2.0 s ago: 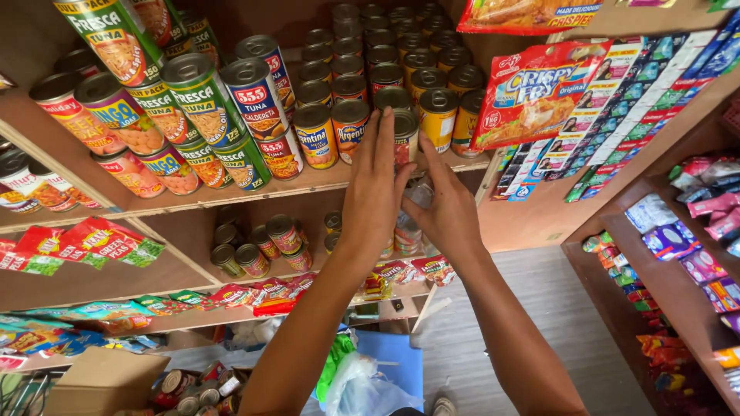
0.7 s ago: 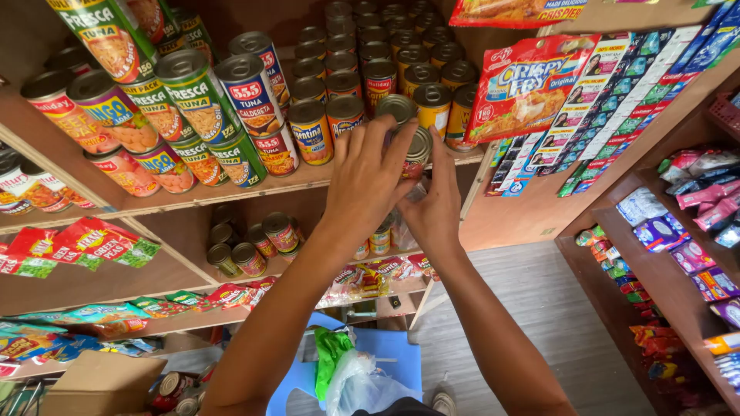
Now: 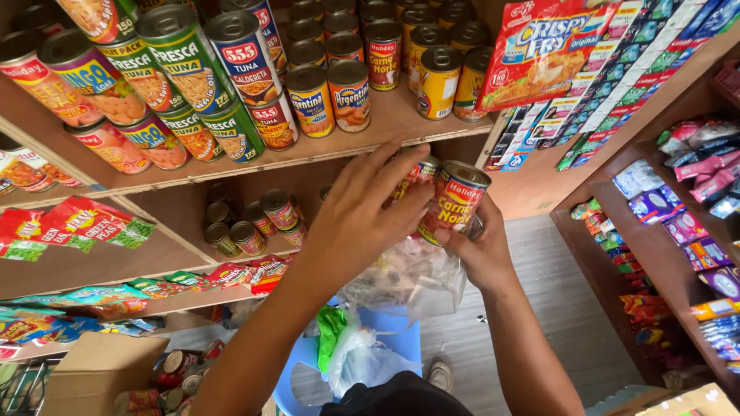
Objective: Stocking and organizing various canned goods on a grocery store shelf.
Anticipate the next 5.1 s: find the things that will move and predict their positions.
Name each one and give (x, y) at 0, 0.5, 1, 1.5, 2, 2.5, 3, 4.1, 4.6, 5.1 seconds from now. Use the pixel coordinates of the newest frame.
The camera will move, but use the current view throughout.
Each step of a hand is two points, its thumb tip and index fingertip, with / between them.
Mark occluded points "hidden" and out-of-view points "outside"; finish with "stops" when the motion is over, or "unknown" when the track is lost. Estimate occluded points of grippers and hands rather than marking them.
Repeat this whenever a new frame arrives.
red Holiday Carne Norte can: (453, 203) (434, 233) (416, 255) (352, 306) (298, 361) (293, 375) (328, 366) (343, 356) (341, 379) outside
red Holiday Carne Norte can: (414, 180) (395, 225) (374, 256) (311, 320) (262, 377) (259, 387) hidden (308, 341) (308, 363) (325, 390)
clear plastic wrap: (407, 275) (423, 302) (397, 343) (361, 396) outside outside (339, 415) outside hidden hidden
left hand: (418, 214)/(425, 186) (415, 263)/(401, 251) (408, 287)/(374, 290) (340, 335)/(315, 311) (296, 381)/(274, 385) (290, 383)/(269, 401) (323, 369)/(294, 396) (351, 409)/(315, 404) outside/(296, 407) outside
right hand: (437, 229)/(447, 188) (419, 259)/(422, 220) (411, 289)/(405, 244) (358, 332)/(354, 297) (310, 389)/(301, 357) outside/(289, 333) outside/(327, 327) (330, 390)/(355, 315) (366, 408)/(338, 357) outside/(361, 398)

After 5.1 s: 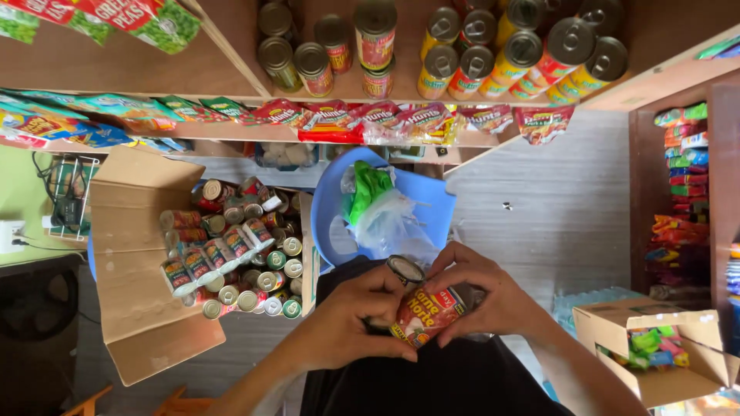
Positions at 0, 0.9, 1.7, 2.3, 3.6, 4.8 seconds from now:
red Holiday Carne Norte can: (429, 314) (424, 227) (413, 229) (418, 236) (433, 223) (450, 212)
red Holiday Carne Norte can: (400, 277) (394, 225) (389, 242) (384, 239) (396, 229) (401, 221)
clear plastic wrap: hidden (454, 262) (437, 271) (449, 285) (425, 286) (422, 283)
left hand: (410, 359)/(378, 329) (422, 264)/(386, 236) (411, 257)/(385, 266) (412, 263)/(377, 244) (404, 256)/(368, 269) (385, 244)/(348, 253)
right hand: (445, 343)/(433, 289) (434, 226)/(433, 201) (435, 212)/(425, 215) (429, 245)/(415, 223) (464, 217)/(425, 214) (480, 198)/(424, 210)

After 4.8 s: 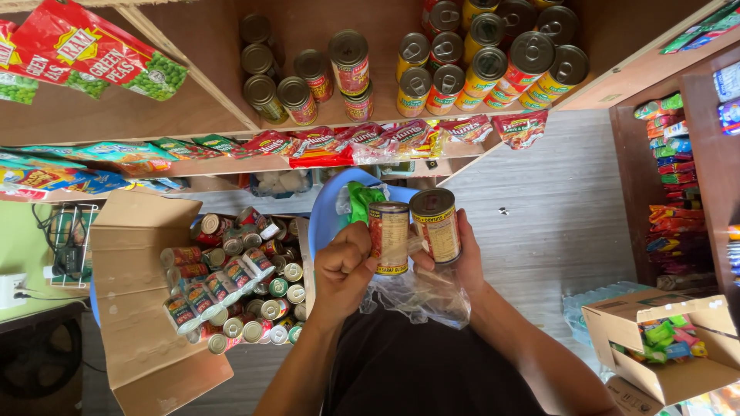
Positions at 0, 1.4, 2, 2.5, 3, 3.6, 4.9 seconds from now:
red Holiday Carne Norte can: (437, 225) (440, 229) outside outside outside outside hidden
red Holiday Carne Norte can: (390, 238) (369, 240) (342, 241) (355, 252) (362, 253) (360, 241) (445, 227)
clear plastic wrap: (419, 296) (469, 226) outside outside outside (538, 198) (535, 223)
left hand: (376, 261)/(343, 274) (347, 207)/(344, 226) (315, 207)/(326, 219) (335, 215)/(337, 232) (340, 215)/(348, 227) (330, 206)/(346, 205) (433, 251)/(426, 241)
right hand: (463, 209)/(412, 226) (430, 254)/(453, 207) (624, 33)/outside outside outside (507, 187)/(539, 146) (428, 261)/(453, 190)

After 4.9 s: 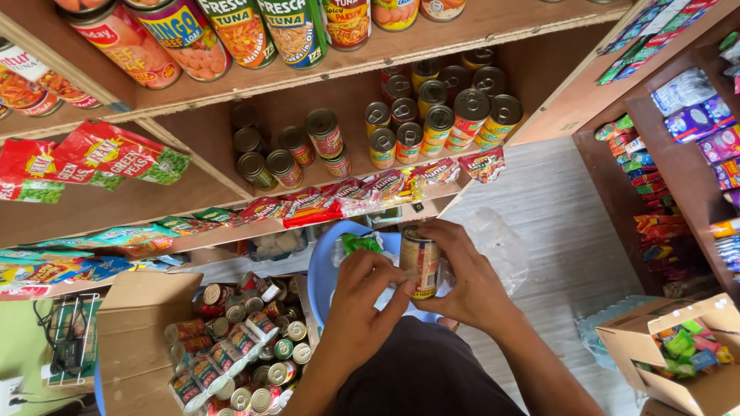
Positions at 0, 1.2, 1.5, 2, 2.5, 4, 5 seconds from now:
red Holiday Carne Norte can: (419, 263) (419, 277) (421, 284) (423, 279) (422, 260) (434, 251) (432, 219)
clear plastic wrap: (497, 248) (492, 245) (490, 247) (504, 247) (499, 231) (416, 249) (433, 277)
left hand: (411, 287)/(403, 279) (400, 324)/(390, 322) (403, 341)/(389, 337) (395, 312)/(374, 301) (415, 273)/(411, 265) (414, 280)/(409, 274) (364, 260)/(372, 255)
right hand: (411, 298)/(421, 230) (411, 307)/(412, 254) (410, 313)/(411, 264) (415, 313)/(408, 262) (419, 295)/(410, 240) (415, 287)/(433, 210) (421, 266)/(441, 183)

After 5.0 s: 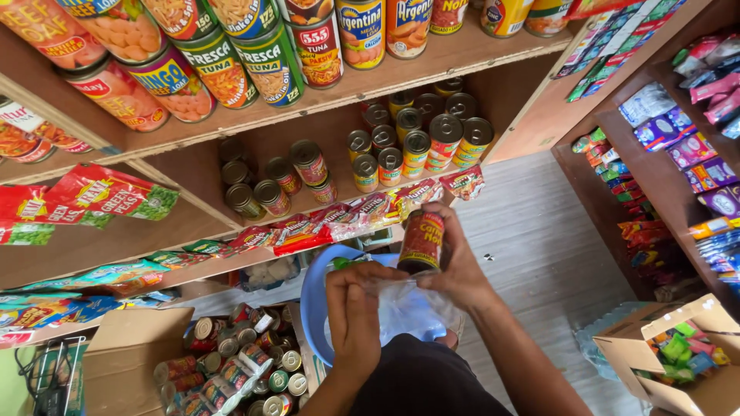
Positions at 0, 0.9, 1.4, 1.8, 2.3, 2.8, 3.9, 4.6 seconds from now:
red Holiday Carne Norte can: (422, 243) (433, 234) (462, 203) (475, 153) (454, 30) (456, 29) (470, 33) (470, 33)
clear plastic wrap: (425, 298) (469, 277) (500, 258) (518, 221) (504, 127) (495, 128) (421, 271) (449, 270)
left hand: (357, 285)/(365, 280) (428, 258)/(414, 222) (445, 230)/(439, 204) (496, 185)/(464, 149) (460, 71)/(433, 37) (465, 86)/(435, 47) (419, 281)/(413, 263) (291, 337)/(309, 333)
right hand: (413, 288)/(427, 208) (458, 256)/(467, 189) (476, 218)/(468, 193) (486, 180)/(483, 154) (463, 57)/(486, 9) (461, 64)/(495, 14) (437, 281)/(422, 262) (451, 269)/(447, 253)

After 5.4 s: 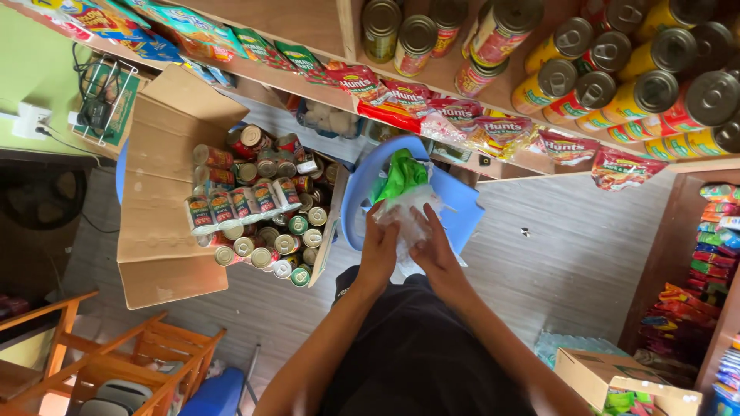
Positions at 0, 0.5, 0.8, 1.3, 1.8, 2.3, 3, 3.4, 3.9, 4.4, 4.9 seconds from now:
red Holiday Carne Norte can: (504, 30) (504, 30) (504, 30) (504, 30) (504, 30) (504, 30) (534, 30) (681, 125) outside outside outside
clear plastic wrap: (402, 222) (362, 249) (368, 257) (367, 262) (383, 247) (392, 224) stops
translucent white plastic bag: (414, 214) (414, 214) (417, 225) (421, 229) (457, 221) (434, 227) (443, 222) stops
left hand: (395, 225)/(387, 202) (359, 245)/(359, 224) (354, 243)/(353, 231) (353, 256)/(342, 240) (384, 244)/(370, 229) (406, 216)/(391, 203) (547, 53)/outside (711, 181)/outside unknown
right hand: (416, 252)/(425, 209) (379, 267)/(379, 238) (388, 264)/(388, 251) (412, 277)/(420, 257) (467, 244)/(485, 232) (429, 253)/(439, 234) (474, 214)/(474, 200) (593, 198)/(672, 154) outside outside outside

